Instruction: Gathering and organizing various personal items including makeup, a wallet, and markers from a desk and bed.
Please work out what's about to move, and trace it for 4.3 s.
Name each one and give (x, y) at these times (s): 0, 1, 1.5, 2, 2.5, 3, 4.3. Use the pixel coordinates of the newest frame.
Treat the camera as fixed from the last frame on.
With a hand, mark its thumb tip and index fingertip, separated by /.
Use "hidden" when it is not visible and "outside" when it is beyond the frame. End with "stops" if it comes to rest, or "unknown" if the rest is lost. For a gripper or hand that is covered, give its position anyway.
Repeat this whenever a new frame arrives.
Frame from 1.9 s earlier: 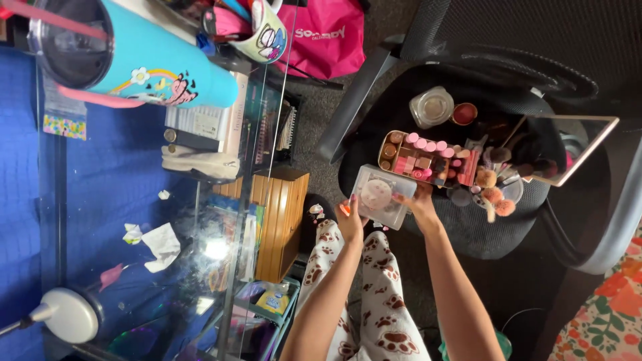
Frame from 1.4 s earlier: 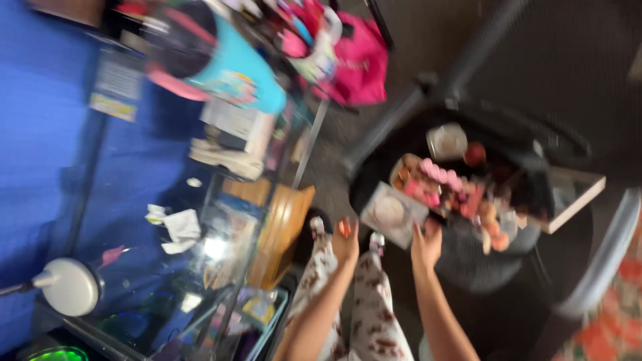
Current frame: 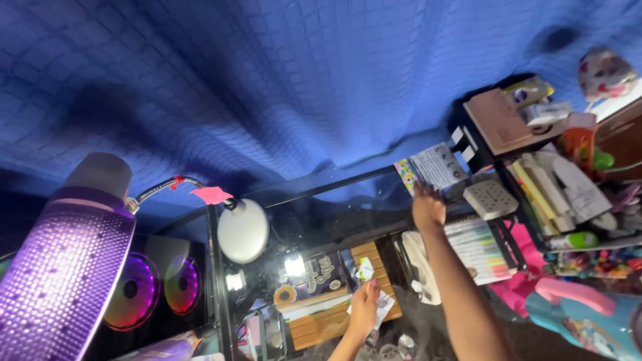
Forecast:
plastic packet with colorful header: (431, 168) outside outside outside outside stops
gray-white power socket cube: (490, 199) (490, 199) (490, 199) (490, 199) (490, 199) (490, 199) (447, 278)
small orange item: (372, 285) outside outside outside hidden hidden (432, 281)
left hand: (373, 280)/(373, 299) outside outside outside outside (444, 249)/(456, 252) (453, 290)/(450, 272)
right hand: (420, 192)/(416, 180) outside outside outside outside (462, 263)/(477, 248) (478, 298)/(482, 275)

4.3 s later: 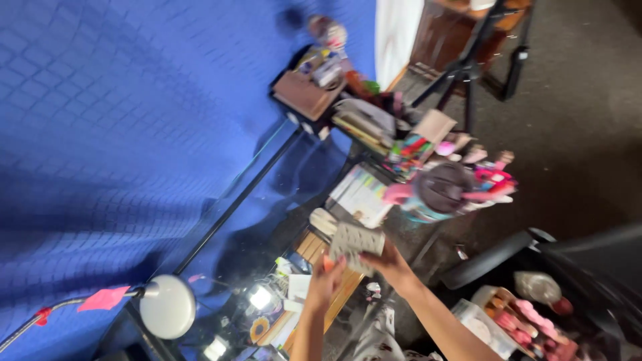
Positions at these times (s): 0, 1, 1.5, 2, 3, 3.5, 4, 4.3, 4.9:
gray-white power socket cube: (356, 246) outside outside outside hidden hidden hidden hidden hidden
small orange item: (328, 264) hidden hidden outside hidden hidden hidden hidden hidden
crumpled white paper: (298, 291) (298, 291) (298, 291) (298, 291) (298, 291) (298, 291) (319, 281) (358, 272) (366, 304)
left hand: (345, 261)/(340, 247) outside outside outside outside (319, 352)/(323, 342) (285, 291)/(274, 272) (288, 261)/(284, 254) (332, 246)/(328, 247)
right hand: (359, 257)/(359, 235) outside outside outside outside (356, 333)/(360, 316) (328, 286)/(329, 278) (366, 263)/(358, 264) (362, 285)/(363, 284)

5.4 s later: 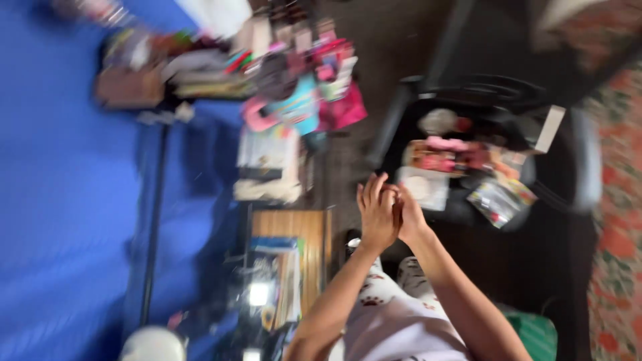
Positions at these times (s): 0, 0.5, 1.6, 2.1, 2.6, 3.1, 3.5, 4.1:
crumpled white paper: (436, 253) (575, 292) hidden hidden hidden hidden hidden hidden
blue tumbler with pink handle and straw: (288, 98) (288, 98) (288, 98) (288, 98) (288, 98) (288, 98) (306, 91) (417, 176)
left hand: (401, 199)/(396, 196) (586, 304)/(617, 267) (590, 330)/(586, 331) (600, 306)/(594, 309) (396, 203)/(395, 190) (321, 231)/(296, 214) (320, 211)/(313, 200) (397, 199)/(391, 188)
right hand: (390, 186)/(382, 195) (625, 290)/(599, 291) outside (591, 316)/(570, 303) (437, 192)/(420, 175) (318, 120)/(352, 47) (293, 109)/(305, 47) (421, 205)/(455, 141)

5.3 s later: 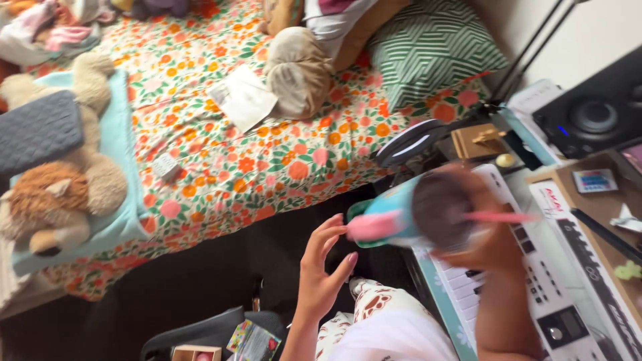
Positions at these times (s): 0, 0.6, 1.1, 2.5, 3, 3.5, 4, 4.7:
blue tumbler with pink handle and straw: (416, 214) (488, 122) (460, 134) hidden hidden hidden hidden hidden
left hand: (355, 254)/(348, 231) (397, 217)/(386, 205) (415, 210)/(418, 208) outside outside outside outside outside
right hand: (433, 254)/(444, 175) (490, 115)/(546, 95) (454, 126)/(502, 105) outside outside outside outside outside

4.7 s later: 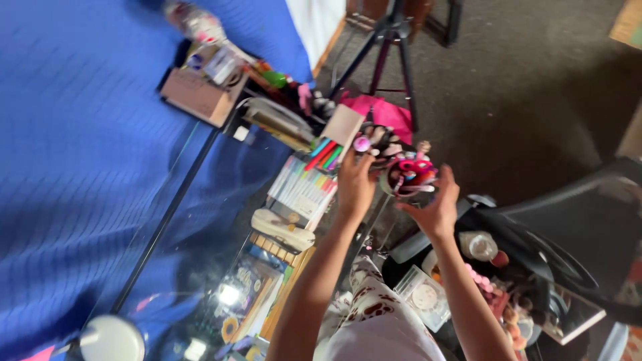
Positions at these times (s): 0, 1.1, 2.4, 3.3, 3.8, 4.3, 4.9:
cartoon mug of pens and scissors: (409, 180) (450, 279) outside outside (498, 348) stops
dark cup of makeup pencils and brushes: (375, 148) (357, 240) (466, 360) (458, 338) (463, 335) (460, 340) (460, 340)
left hand: (380, 170)/(375, 160) (362, 265)/(349, 258) outside (456, 349)/(452, 345) (461, 346)/(457, 344) outside/(450, 360) (327, 266)/(324, 266)
right hand: (400, 207)/(447, 166) (423, 289)/(457, 270) outside (472, 346)/(502, 353) (469, 346)/(495, 350) outside (390, 282)/(389, 278)

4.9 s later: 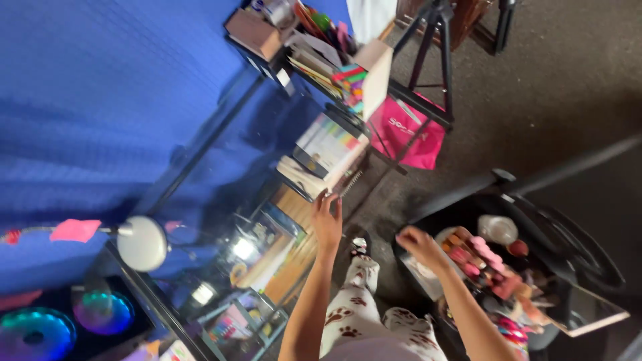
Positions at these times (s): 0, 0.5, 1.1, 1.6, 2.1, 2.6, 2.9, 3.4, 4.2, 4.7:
thin white and pink pen: (408, 111) (409, 113) (418, 26) (380, 31) (348, 35) (348, 35) (348, 35) hidden hidden hidden
beige organizer of colorful markers: (364, 80) (364, 80) (364, 80) (364, 80) (364, 80) (372, 89) (408, 106) (508, 203) outside outside
green and white glue stick: hidden hidden (374, 110) (374, 110) (374, 110) (374, 110) (374, 110) (374, 110) (476, 297) outside
left hand: (339, 198)/(337, 196) (332, 172)/(319, 153) (331, 168)/(319, 153) (328, 167)/(318, 153) (327, 166)/(318, 152) (327, 166)/(319, 152) (328, 167)/(321, 153) (358, 162)/(359, 144) (521, 353)/(527, 330) outside
right hand: (398, 237)/(398, 236) (409, 126)/(418, 118) (440, 33)/(438, 37) (366, 45)/(369, 42) (395, 27)/(373, 27) (385, 76)/(373, 63) (423, 108)/(424, 76) (545, 234)/(558, 198) outside outside

